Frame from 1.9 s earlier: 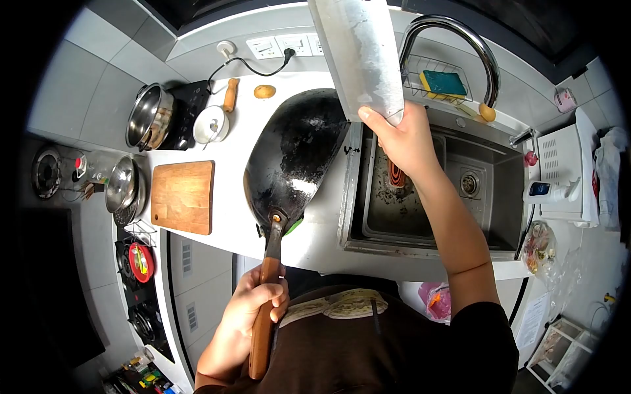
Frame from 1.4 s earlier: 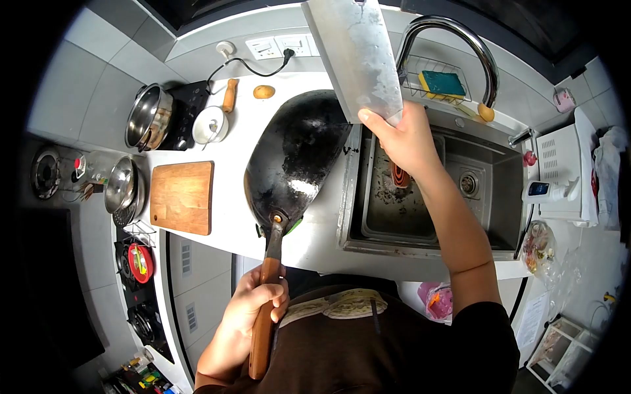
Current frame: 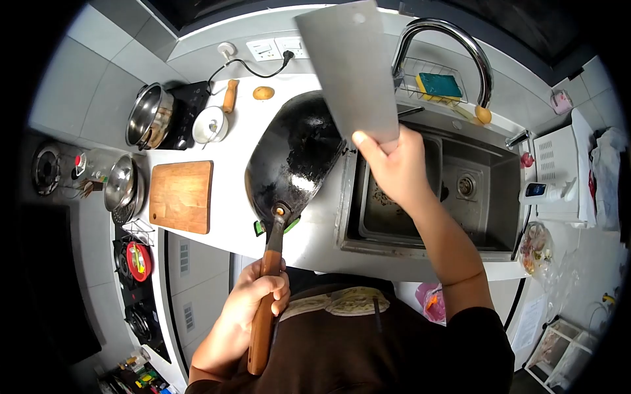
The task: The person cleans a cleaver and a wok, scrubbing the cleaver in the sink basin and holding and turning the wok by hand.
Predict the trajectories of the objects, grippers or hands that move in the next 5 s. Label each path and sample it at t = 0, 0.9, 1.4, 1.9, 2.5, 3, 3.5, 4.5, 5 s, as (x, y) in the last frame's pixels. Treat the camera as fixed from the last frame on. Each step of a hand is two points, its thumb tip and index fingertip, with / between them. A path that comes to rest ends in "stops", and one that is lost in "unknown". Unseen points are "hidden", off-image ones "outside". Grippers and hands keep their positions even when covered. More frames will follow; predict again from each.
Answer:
steel cleaver: (353, 75) (353, 76) (352, 79) (346, 88) (361, 83) (354, 82) (348, 87) (350, 77) (352, 72)
right hand: (356, 138)/(361, 135) (358, 135)/(360, 134) (359, 138)/(362, 139) (357, 148)/(363, 147) (360, 148)/(362, 144) (357, 146)/(361, 145) (355, 148)/(360, 148) (354, 137)/(356, 138) (351, 133)/(354, 133)

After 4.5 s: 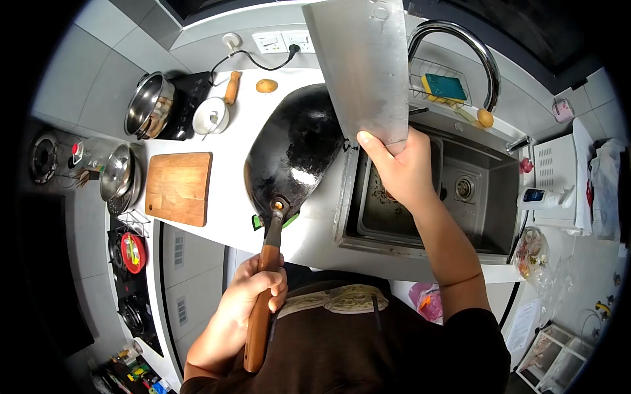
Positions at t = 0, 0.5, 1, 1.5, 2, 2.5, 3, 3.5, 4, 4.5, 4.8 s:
steel cleaver: (363, 73) (364, 69) (359, 74) (366, 75) (351, 81) (343, 86) (343, 82) (346, 78) (335, 86) (360, 77) (362, 79)
right hand: (364, 134)/(365, 135) (361, 129)/(363, 129) (360, 136)/(361, 136) (362, 139)/(365, 139) (357, 149)/(360, 146) (358, 148)/(361, 147) (363, 144)/(369, 145) (364, 144)/(373, 145) (365, 147)/(373, 148) (366, 139)/(371, 141) (364, 144)/(368, 142)

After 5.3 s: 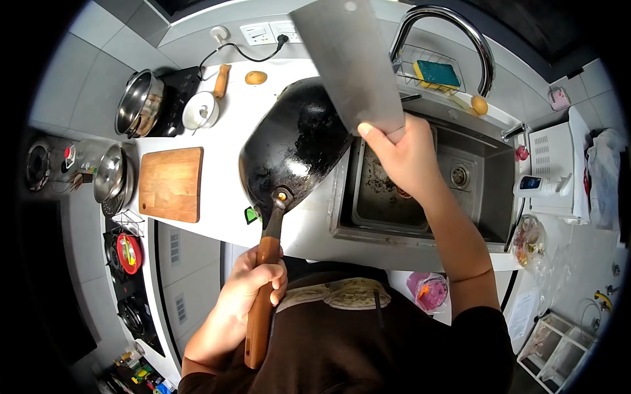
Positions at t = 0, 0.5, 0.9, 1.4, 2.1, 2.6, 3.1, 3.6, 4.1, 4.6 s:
steel cleaver: (352, 66) (339, 74) (356, 70) (358, 67) (346, 64) (336, 74) (334, 83) (356, 73) (352, 73) (323, 91)
right hand: (363, 130)/(369, 133) (355, 135)/(360, 138) (360, 134)/(364, 136) (362, 136)/(367, 134) (354, 126)/(359, 125) (346, 141)/(348, 127) (349, 142)/(352, 133) (357, 140)/(360, 127) (355, 142)/(357, 133) (346, 157)/(349, 143)

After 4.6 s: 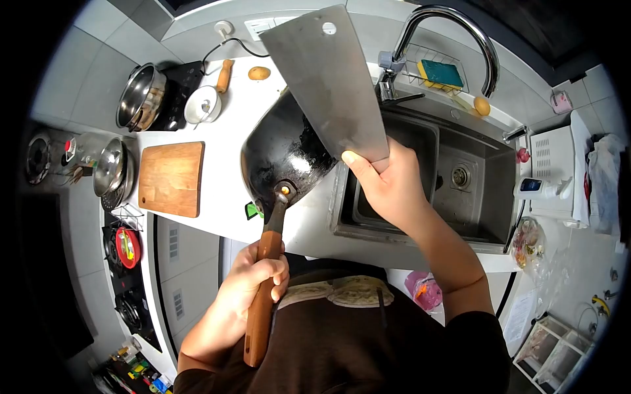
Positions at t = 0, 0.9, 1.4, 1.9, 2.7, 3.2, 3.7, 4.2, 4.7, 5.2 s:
steel cleaver: (329, 87) (333, 89) (343, 86) (365, 72) (355, 68) (339, 81) (355, 68) (347, 76) (330, 83) (351, 79)
right hand: (350, 152)/(353, 139) (350, 157)/(353, 146) (353, 150)/(355, 142) (362, 134)/(364, 131) (353, 135)/(355, 130) (343, 149)/(347, 140) (350, 137)/(350, 131) (346, 146)/(348, 140) (342, 149)/(347, 139) (347, 146)/(349, 137)

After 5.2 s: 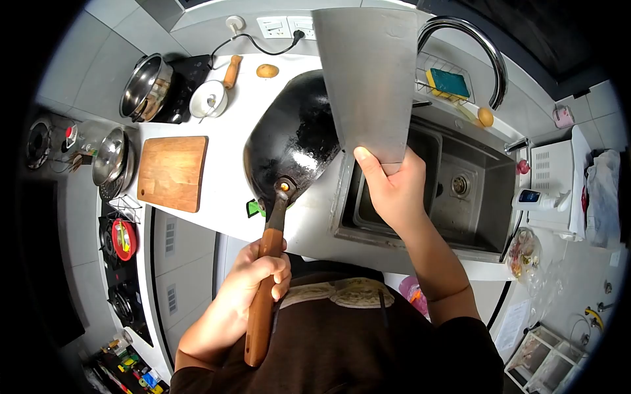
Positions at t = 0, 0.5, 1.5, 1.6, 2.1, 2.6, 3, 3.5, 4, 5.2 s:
steel cleaver: (368, 84) (361, 80) (364, 93) (363, 93) (343, 99) (342, 103) (367, 94) (369, 102) (368, 106) (329, 130)
black wok with wooden handle: (295, 136) (297, 138) (303, 141) (303, 141) (303, 141) (302, 143) (301, 141) (289, 140) (286, 144) (282, 155)
right hand: (360, 149)/(362, 141) (356, 149)/(360, 139) (363, 160)/(369, 155) (364, 159)/(369, 153) (357, 162)/(364, 149) (354, 167)/(358, 155) (356, 164)/(361, 159) (344, 169)/(354, 165) (340, 173)/(352, 171) (334, 184)/(345, 179)

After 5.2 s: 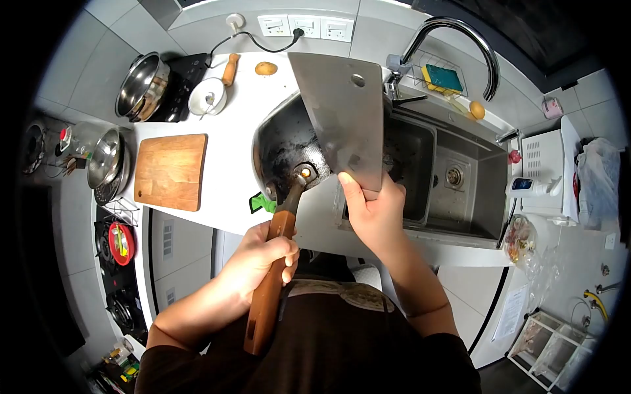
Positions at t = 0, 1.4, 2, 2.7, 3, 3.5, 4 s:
steel cleaver: (344, 118) (404, 185) (395, 179) (385, 190) (395, 186) (397, 150) (427, 155)
black wok with wooden handle: (300, 142) (280, 130) (338, 121) (348, 128) stops
left hand: (293, 247)/(296, 232) (239, 232)/(248, 224) (305, 215)/(299, 208) (341, 224)/(334, 213) stops
right hand: (351, 169)/(359, 165) (410, 192)/(419, 187) (413, 199)/(417, 187) (405, 209)/(409, 197) (412, 206)/(415, 196) (402, 177)/(406, 172) (426, 178)/(426, 174)

